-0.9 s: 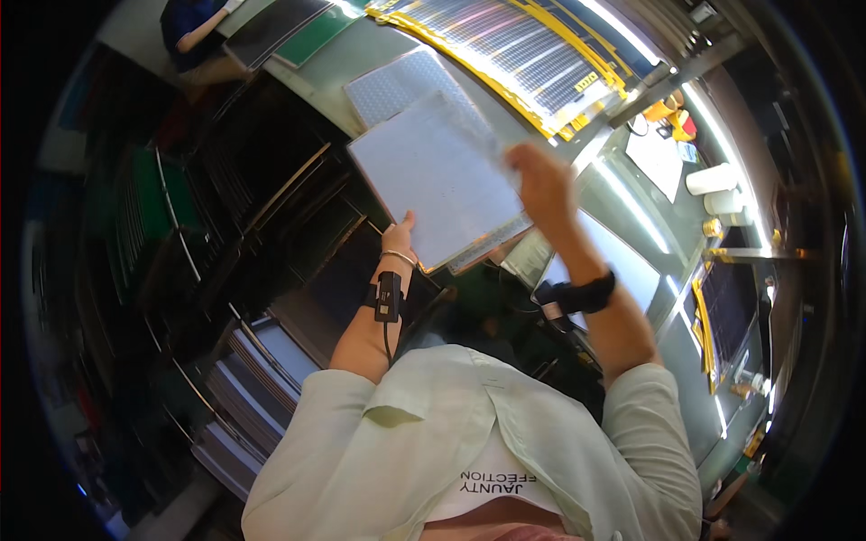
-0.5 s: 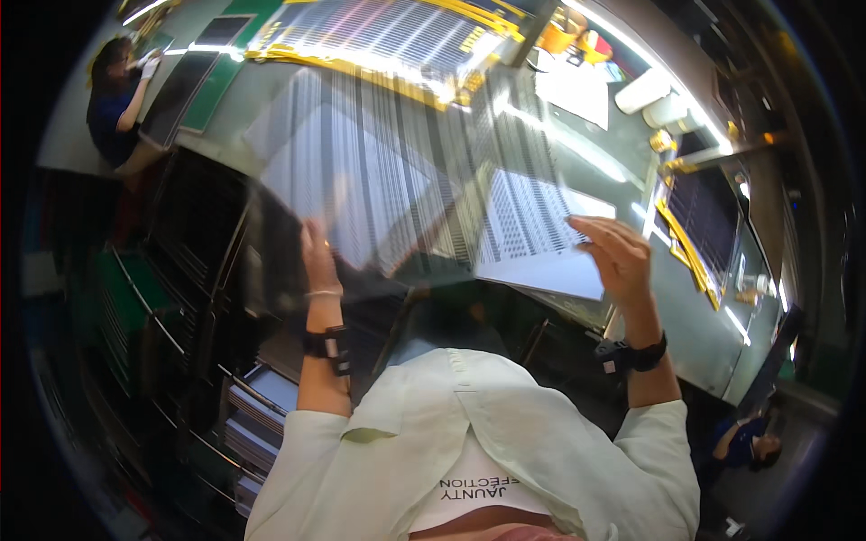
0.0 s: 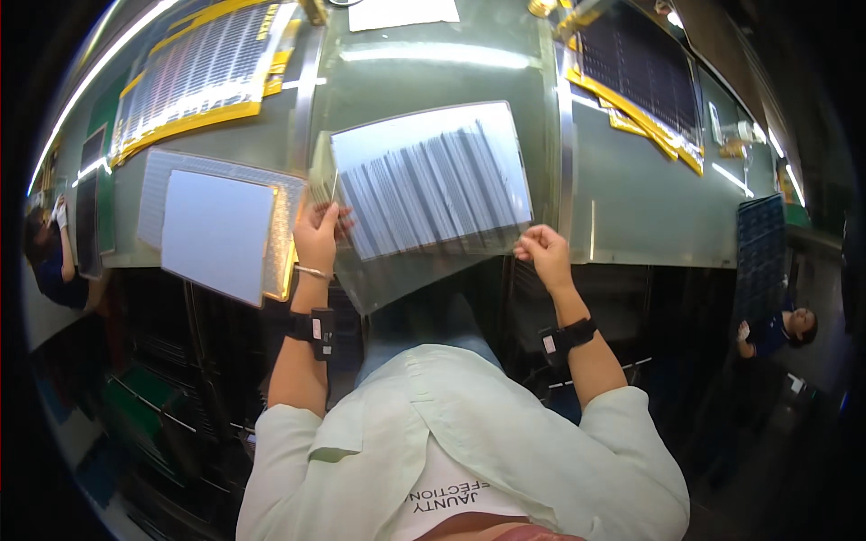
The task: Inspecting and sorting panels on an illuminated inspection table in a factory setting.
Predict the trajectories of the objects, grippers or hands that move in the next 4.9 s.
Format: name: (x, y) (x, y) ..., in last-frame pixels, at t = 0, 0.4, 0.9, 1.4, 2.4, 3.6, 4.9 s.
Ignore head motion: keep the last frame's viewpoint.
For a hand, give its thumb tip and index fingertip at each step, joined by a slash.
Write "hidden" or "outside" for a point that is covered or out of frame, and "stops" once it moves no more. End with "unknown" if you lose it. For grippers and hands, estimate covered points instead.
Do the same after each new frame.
transparent striped film sheet: (422, 203) (431, 182) (432, 183) (437, 179) (427, 178) hidden hidden
white panel with gold edge: (216, 235) (216, 235) (216, 235) (216, 235) (216, 235) (221, 211) (233, 228)
left hand: (332, 203)/(335, 200) (343, 159)/(345, 159) (344, 161)/(324, 144) (343, 159)/(336, 135) (359, 252)/(367, 265) (270, 298)/(281, 301) (232, 266)/(243, 261)
right hand: (526, 234)/(525, 236) (529, 218)/(536, 223) (531, 220)/(541, 224) (533, 220)/(544, 220) (478, 209)/(482, 165) (259, 192)/(258, 189) (212, 163)/(184, 159)

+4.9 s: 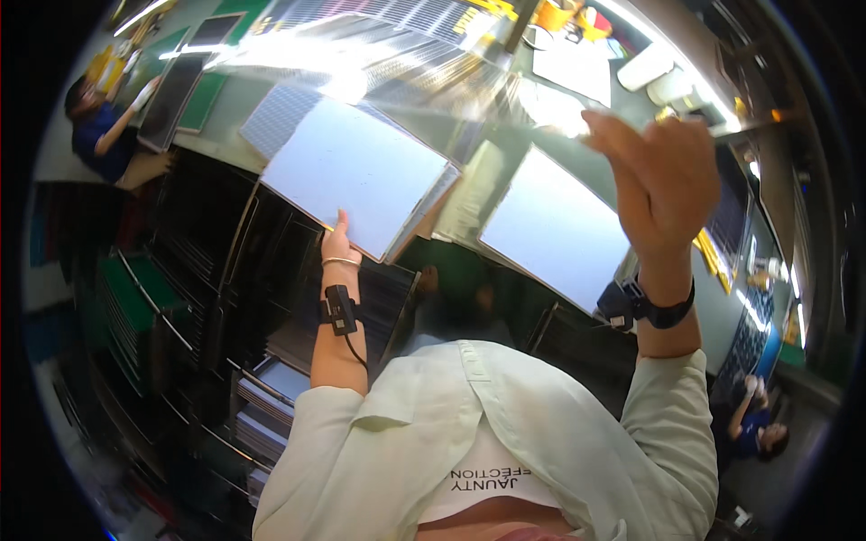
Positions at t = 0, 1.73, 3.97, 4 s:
transparent striped film sheet: (433, 88) (560, 237) (597, 157) (610, 112)
white panel with gold edge: (355, 176) (392, 169) (371, 167) (375, 169)
left hand: (338, 208)/(346, 210) (473, 234)/(469, 232) (308, 211)/(324, 221) (314, 209)/(323, 220)
right hand: (587, 143)/(595, 130) (589, 318)/(589, 323) (645, 273)/(648, 275) (652, 250)/(655, 251)

